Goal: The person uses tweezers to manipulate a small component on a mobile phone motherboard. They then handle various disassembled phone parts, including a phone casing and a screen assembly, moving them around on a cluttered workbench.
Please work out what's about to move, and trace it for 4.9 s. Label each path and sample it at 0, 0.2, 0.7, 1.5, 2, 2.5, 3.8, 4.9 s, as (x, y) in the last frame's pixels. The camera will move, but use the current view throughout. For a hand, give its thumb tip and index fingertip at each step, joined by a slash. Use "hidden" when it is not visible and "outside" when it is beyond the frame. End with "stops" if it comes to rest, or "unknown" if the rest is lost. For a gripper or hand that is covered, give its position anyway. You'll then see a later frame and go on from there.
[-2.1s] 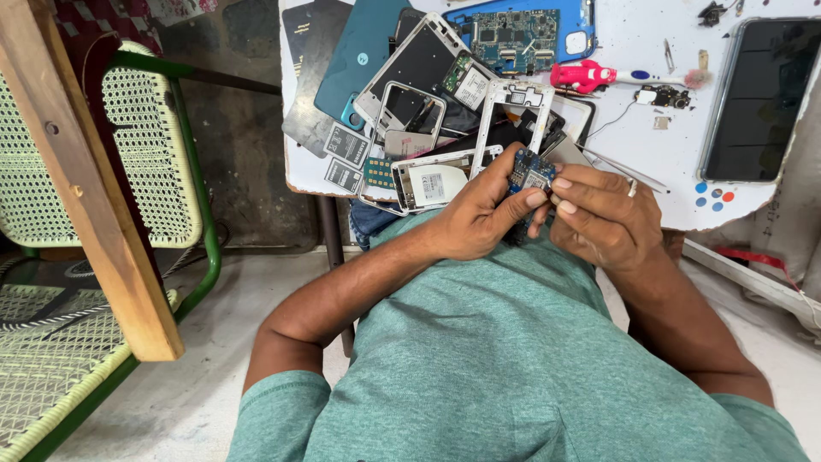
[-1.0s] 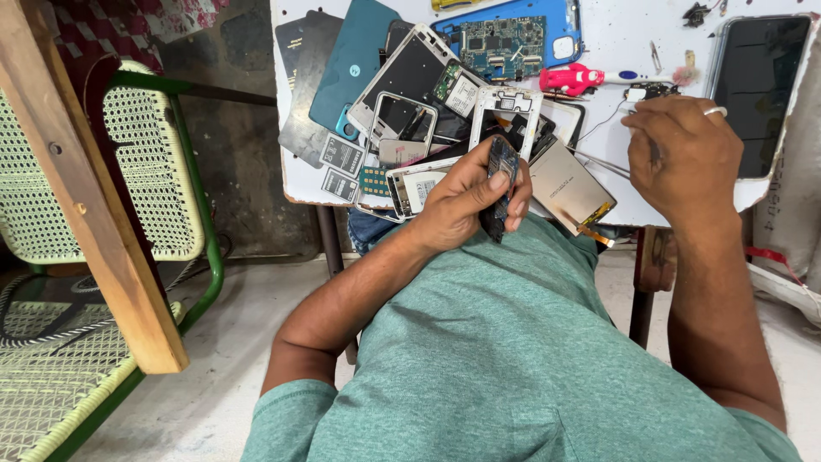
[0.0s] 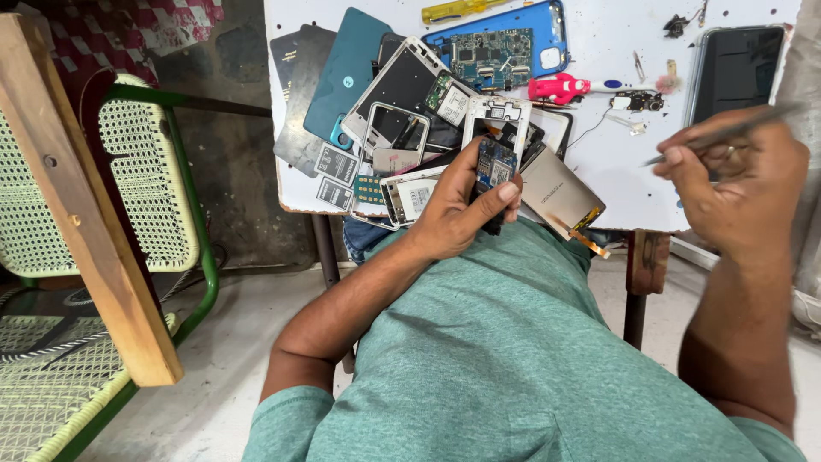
metal tweezers: (725, 133) (672, 144) (630, 152) (613, 167) (598, 182) (594, 161) (596, 182) (599, 163)
right hand: (669, 139)/(695, 140) (633, 155)/(650, 113) (564, 161)/(590, 139) (548, 163)/(578, 148) (539, 171)/(560, 159) (541, 161)/(569, 150) (541, 169)/(569, 156) (545, 162)/(570, 150)

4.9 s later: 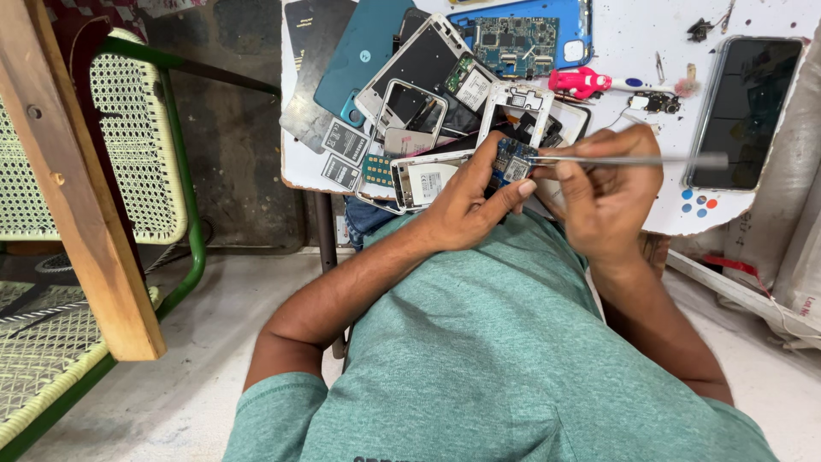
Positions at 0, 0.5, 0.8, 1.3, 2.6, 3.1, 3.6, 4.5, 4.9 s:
metal tweezers: (629, 160) (630, 162) (629, 160) (625, 154) (623, 151) (611, 167) (613, 162) (624, 167) (623, 167)
left hand: (529, 185)/(523, 152) (533, 189)/(526, 170) (532, 190)/(528, 168) (531, 195)/(525, 179) (531, 189)/(525, 160) (532, 184)/(527, 156) (534, 185)/(528, 159) (518, 160)/(532, 164) (524, 165)/(546, 153)
right hand: (566, 157)/(591, 147) (570, 162)/(595, 155) (569, 163)/(594, 151) (570, 164)/(591, 152) (568, 164)/(586, 152) (565, 168)/(576, 160) (567, 162)/(576, 155) (571, 171)/(582, 160) (567, 177)/(577, 165)

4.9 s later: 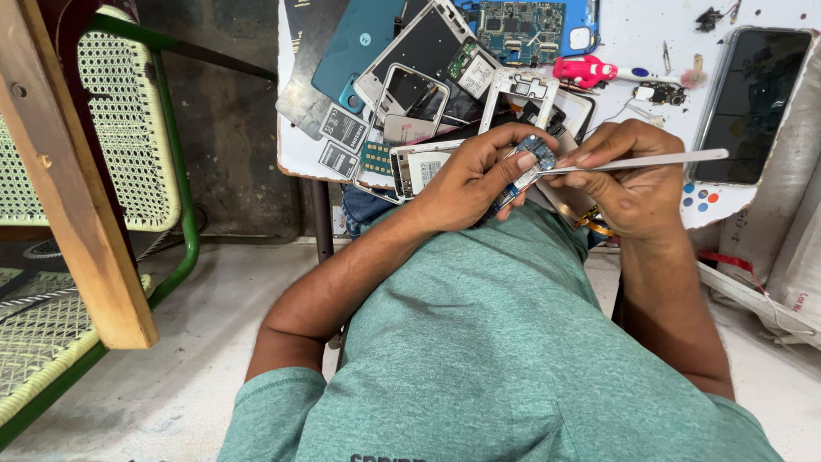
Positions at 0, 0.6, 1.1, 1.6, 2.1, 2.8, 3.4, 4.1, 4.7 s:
blue phone motherboard: (521, 173) (523, 165) (522, 160) (525, 163) (525, 156) stops
metal tweezers: (632, 163) (625, 160) (619, 160) (612, 160) (625, 166) (613, 172) (620, 176) (602, 162) (597, 159)
left hand: (532, 159)/(554, 148) (532, 151)/(554, 126) stops
right hand: (575, 173)/(585, 161) (568, 160)/(579, 153) (573, 161)/(575, 156) (574, 164)/(573, 157) (575, 165)/(578, 159) (571, 173)/(571, 164) (567, 175)/(573, 167) (573, 162)/(567, 156) (570, 160)/(564, 154)

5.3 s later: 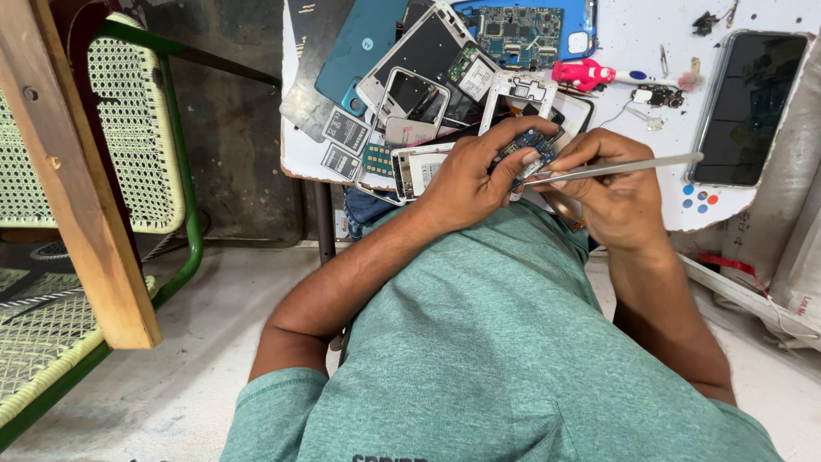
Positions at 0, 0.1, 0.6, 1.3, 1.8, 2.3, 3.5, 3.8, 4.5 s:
blue phone motherboard: (525, 158) (526, 158) (528, 155) (520, 166) (517, 157) (517, 155) (517, 151) (516, 158) (524, 176)
metal tweezers: (613, 169) (609, 167) (613, 150) (625, 160) (694, 160) (692, 179) (604, 207) (605, 210) (602, 242)
left hand: (535, 154)/(550, 126) (534, 155)/(550, 128) (536, 152)/(552, 119) (532, 152)/(556, 113) (523, 162)/(547, 110) (527, 190)/(548, 111) (521, 179)/(544, 105) (520, 189)/(548, 120) (527, 206)/(568, 140)
right hand: (559, 173)/(561, 171) (562, 172)/(562, 169) (558, 167)/(567, 155) (563, 167)/(570, 155) (640, 148)/(647, 141) (650, 157)/(635, 131) (555, 184)/(563, 173) (544, 190)/(554, 186) (536, 212)/(551, 215)

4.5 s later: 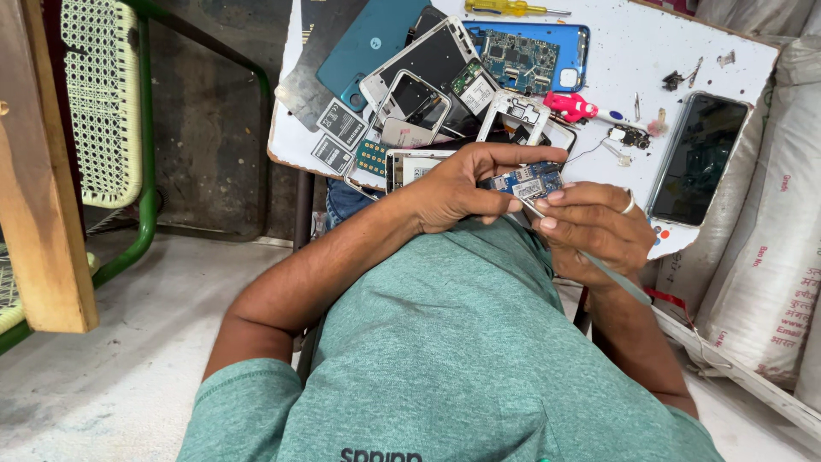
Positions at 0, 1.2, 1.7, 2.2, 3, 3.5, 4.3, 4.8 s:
blue phone motherboard: (518, 184) (530, 175) (533, 167) (527, 161) (523, 163) (524, 152) (521, 170) (536, 123)
metal tweezers: (586, 253) (630, 217) (607, 202) (607, 186) (596, 181) (608, 170) (612, 165) (603, 159)
left hand: (519, 212)/(562, 155) (530, 204)/(552, 139) (558, 198)/(561, 123) (548, 183)/(530, 143) (541, 184)/(528, 141) (543, 172)/(530, 129) (513, 206)/(553, 123) (523, 134)/(515, 67)
right hand: (527, 219)/(542, 223) (578, 191)/(609, 186) (562, 184)/(590, 184) (569, 173)/(591, 169) (570, 171)/(585, 170) (562, 163)/(579, 157) (573, 162)/(562, 161) (604, 143)/(583, 148)

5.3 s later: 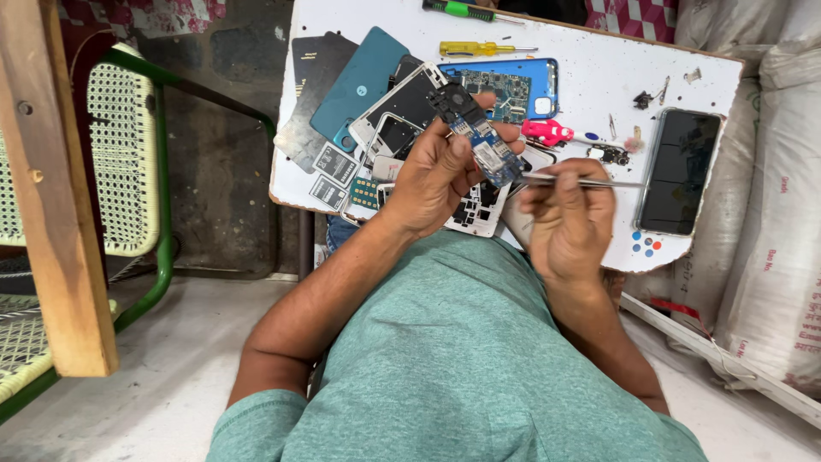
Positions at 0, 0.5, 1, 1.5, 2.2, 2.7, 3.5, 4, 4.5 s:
blue phone motherboard: (478, 133) (480, 137) (478, 140) (473, 143) (483, 152) (483, 156) (505, 178) (515, 168) (515, 178)
metal tweezers: (581, 182) (587, 201) (573, 216) (572, 217) (541, 224) (591, 237) (601, 200) (609, 198) (597, 202)
left hand: (462, 139)/(491, 100) (461, 136)/(480, 86) (479, 151)/(475, 93) (485, 162)/(490, 127) (493, 161)/(500, 135) (504, 198)/(509, 137) (519, 216)/(497, 117) (527, 214)/(536, 163) (519, 213)/(525, 184)
right hand: (573, 172)/(560, 169) (555, 190)/(568, 178) (542, 191)/(555, 183) (526, 191)/(543, 184) (520, 197)/(525, 196) (545, 216)/(568, 201) (556, 183)/(578, 181) (563, 182)/(584, 183) (551, 192)/(573, 187)

